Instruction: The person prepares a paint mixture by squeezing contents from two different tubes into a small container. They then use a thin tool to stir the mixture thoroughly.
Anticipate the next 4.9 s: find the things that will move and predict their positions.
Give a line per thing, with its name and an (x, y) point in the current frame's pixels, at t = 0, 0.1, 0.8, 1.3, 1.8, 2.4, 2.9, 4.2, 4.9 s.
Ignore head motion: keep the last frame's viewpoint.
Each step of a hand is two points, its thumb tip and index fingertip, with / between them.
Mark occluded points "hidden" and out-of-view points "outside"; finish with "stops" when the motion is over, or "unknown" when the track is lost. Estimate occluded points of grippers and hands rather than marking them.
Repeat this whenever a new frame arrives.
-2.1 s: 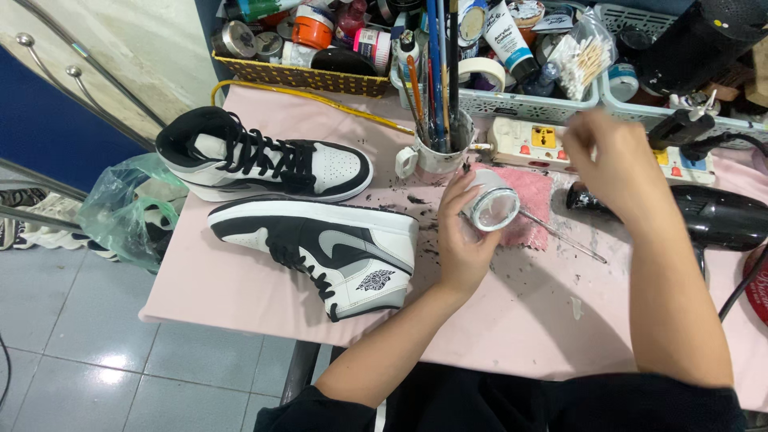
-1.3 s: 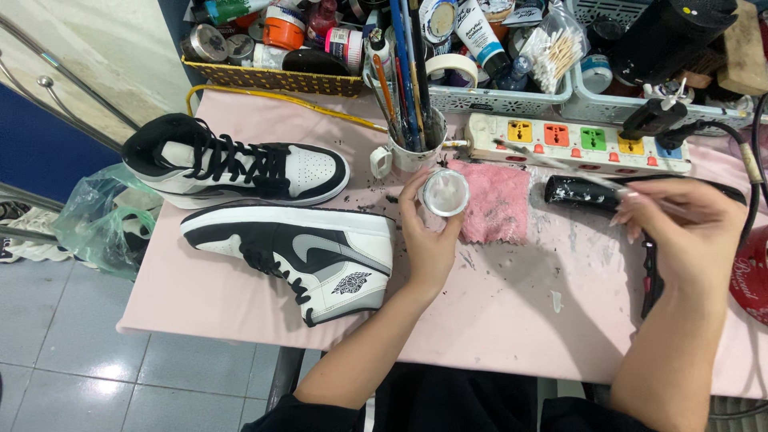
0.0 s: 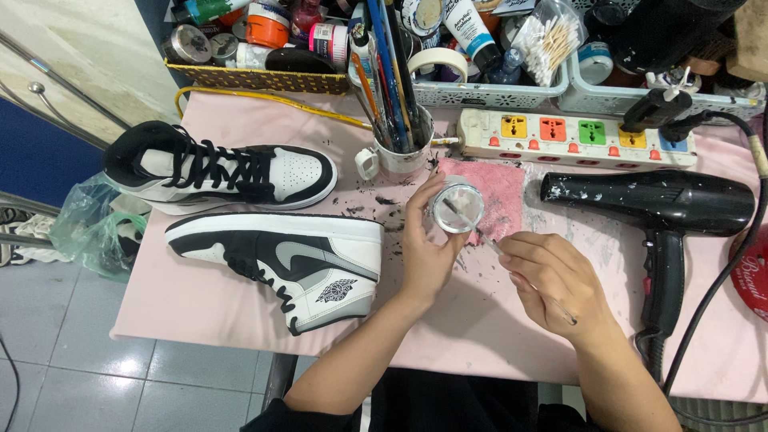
small clear jar of white paint: (456, 206) (457, 206) (459, 207) (463, 208) (464, 210) (465, 209) (474, 213) stops
thin metal stirring tool: (510, 262) (514, 263) (522, 261) (527, 264) (533, 261) (530, 264) (534, 254) (547, 246) (549, 251)
left hand: (474, 229)/(440, 185) (474, 229)/(441, 184) (468, 228)/(445, 185) (471, 230)/(451, 189) (475, 231)/(455, 190) (473, 230)/(455, 189) (484, 236)/(464, 191) stops
right hand: (509, 266)/(509, 257) (514, 262)/(512, 253) (521, 260)/(523, 256) (528, 261)/(532, 258) (532, 255)/(537, 254) (522, 260)/(524, 259) (527, 252)/(529, 251) (537, 239)/(541, 239) (533, 240)/(540, 247)

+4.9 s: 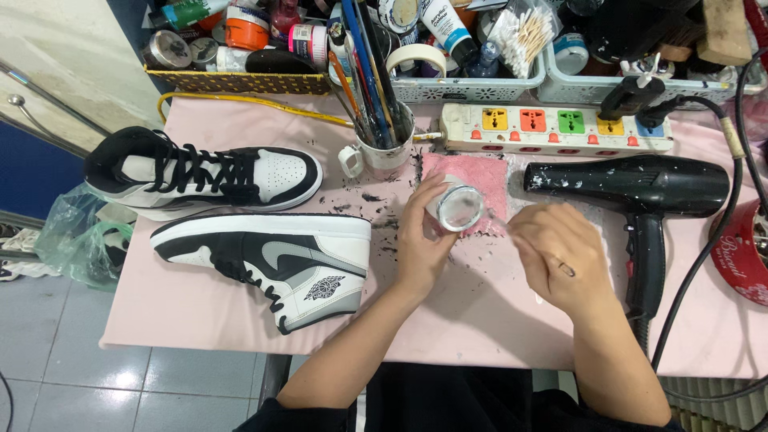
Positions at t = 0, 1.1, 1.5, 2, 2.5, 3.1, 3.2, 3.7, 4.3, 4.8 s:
thin metal stirring tool: (521, 238) (498, 231) (504, 217) (509, 223) (510, 224) (517, 217) (515, 225) (511, 231) (527, 238) (524, 244)
left hand: (463, 226)/(445, 186) (463, 222)/(436, 179) (462, 227)/(442, 184) (467, 228)/(445, 185) (467, 225)/(444, 183) (464, 229)/(446, 186) (465, 227)/(444, 184) (466, 225)/(443, 184) (476, 236)/(454, 192) (474, 236)/(454, 193)
right hand: (509, 229)/(515, 235) (497, 233)/(498, 227) (500, 221)/(504, 218) (500, 227)/(506, 224) (509, 222)/(512, 222) (515, 212)/(523, 215) (509, 229)/(513, 224) (504, 237)/(509, 233) (513, 235)/(529, 234) (513, 248)/(526, 245)

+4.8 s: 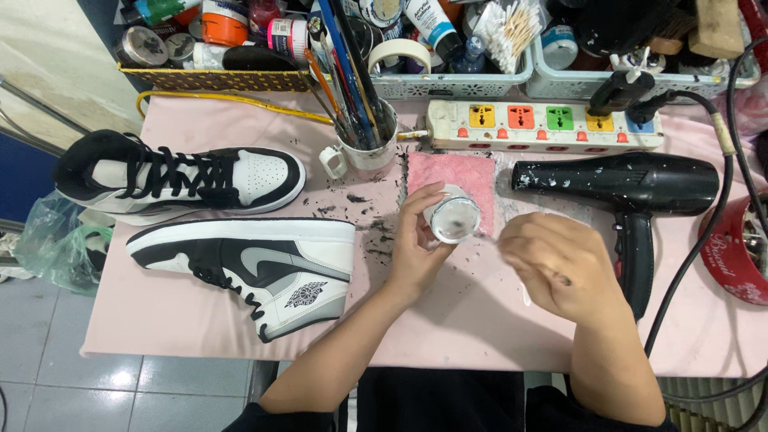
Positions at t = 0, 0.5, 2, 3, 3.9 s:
small clear jar of white paint: (452, 216) (453, 216) (459, 215) (417, 215) (409, 217)
thin metal stirring tool: (509, 250) (512, 247) (527, 225) (481, 249) (428, 234)
left hand: (462, 238)/(440, 195) (463, 236)/(441, 195) (466, 242)/(453, 192) (386, 192)/(418, 190) (381, 197)/(410, 191)
right hand: (498, 253)/(510, 251) (502, 238)/(512, 248) (527, 222)/(529, 226) (473, 247)/(478, 241) (434, 250)/(431, 238)

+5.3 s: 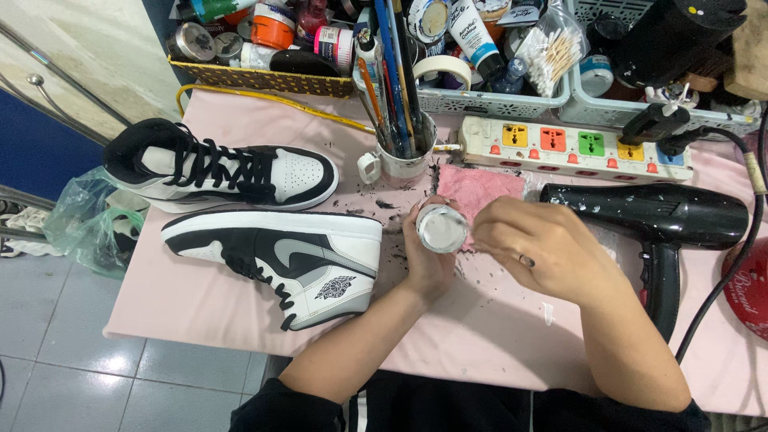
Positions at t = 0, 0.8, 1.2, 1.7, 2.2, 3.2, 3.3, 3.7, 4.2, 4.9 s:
thin metal stirring tool: (482, 248) (479, 250) (489, 237) (487, 237) (485, 256) (491, 247) (492, 246) (490, 231) (491, 225) (489, 233)
left hand: (413, 209)/(443, 204) (415, 209)/(444, 204) (414, 208)/(443, 205) (414, 207)/(443, 204) (414, 206)/(446, 192) (415, 202)/(445, 183) stops
right hand: (483, 251)/(488, 238) (479, 263)/(482, 252) (488, 247)/(492, 236) (484, 250)/(489, 239) (484, 267)/(488, 255) (492, 246)/(494, 237) (488, 260)/(487, 244) (489, 246)/(494, 234) (491, 236)/(495, 226) (491, 242)/(493, 232)

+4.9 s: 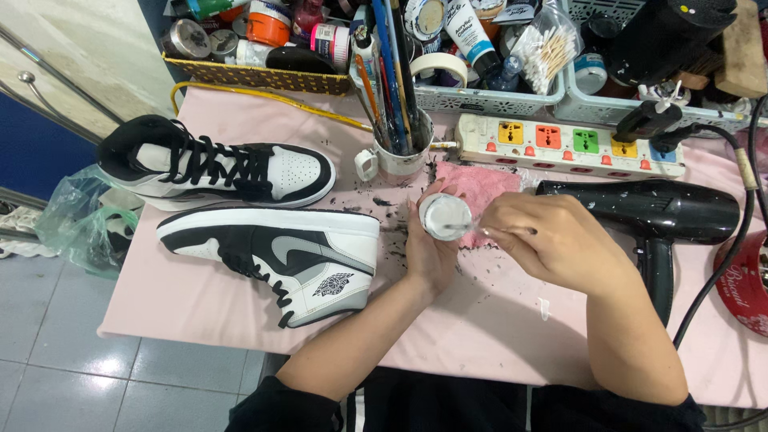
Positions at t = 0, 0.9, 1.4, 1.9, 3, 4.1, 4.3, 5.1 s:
left hand: (409, 202)/(440, 183) (402, 201)/(439, 188) (399, 203)/(436, 191) (392, 205)/(426, 191) (396, 202)/(430, 190) (401, 202)/(438, 190) stops
right hand: (489, 238)/(491, 228) (483, 249)/(487, 236) (492, 232)/(494, 224) (481, 236)/(475, 230) (491, 236)/(484, 225) (493, 231)/(490, 221) (489, 220)/(495, 217) (484, 243)/(484, 236)

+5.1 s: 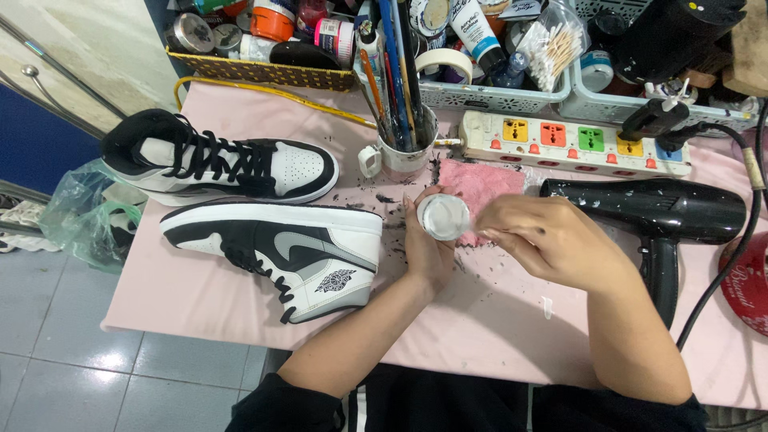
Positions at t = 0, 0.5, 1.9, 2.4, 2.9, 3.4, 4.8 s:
small clear jar of white paint: (443, 217) (444, 216) (445, 215) (443, 212) (448, 219) (459, 222) (454, 222)
thin metal stirring tool: (490, 229) (495, 221) (491, 218) (490, 212) (510, 239) (533, 260) (520, 275)
left hand: (403, 198)/(439, 187) (405, 199)/(440, 190) (406, 198)/(442, 188) (401, 201)/(435, 189) (403, 202)/(440, 187) (414, 200)/(451, 190) (418, 197)/(454, 192)
right hand: (487, 239)/(487, 232) (497, 227)/(494, 218) (497, 229)/(494, 221) (492, 222)/(490, 211) (513, 245)/(513, 242) (539, 252)/(533, 254) (517, 279)/(524, 273)

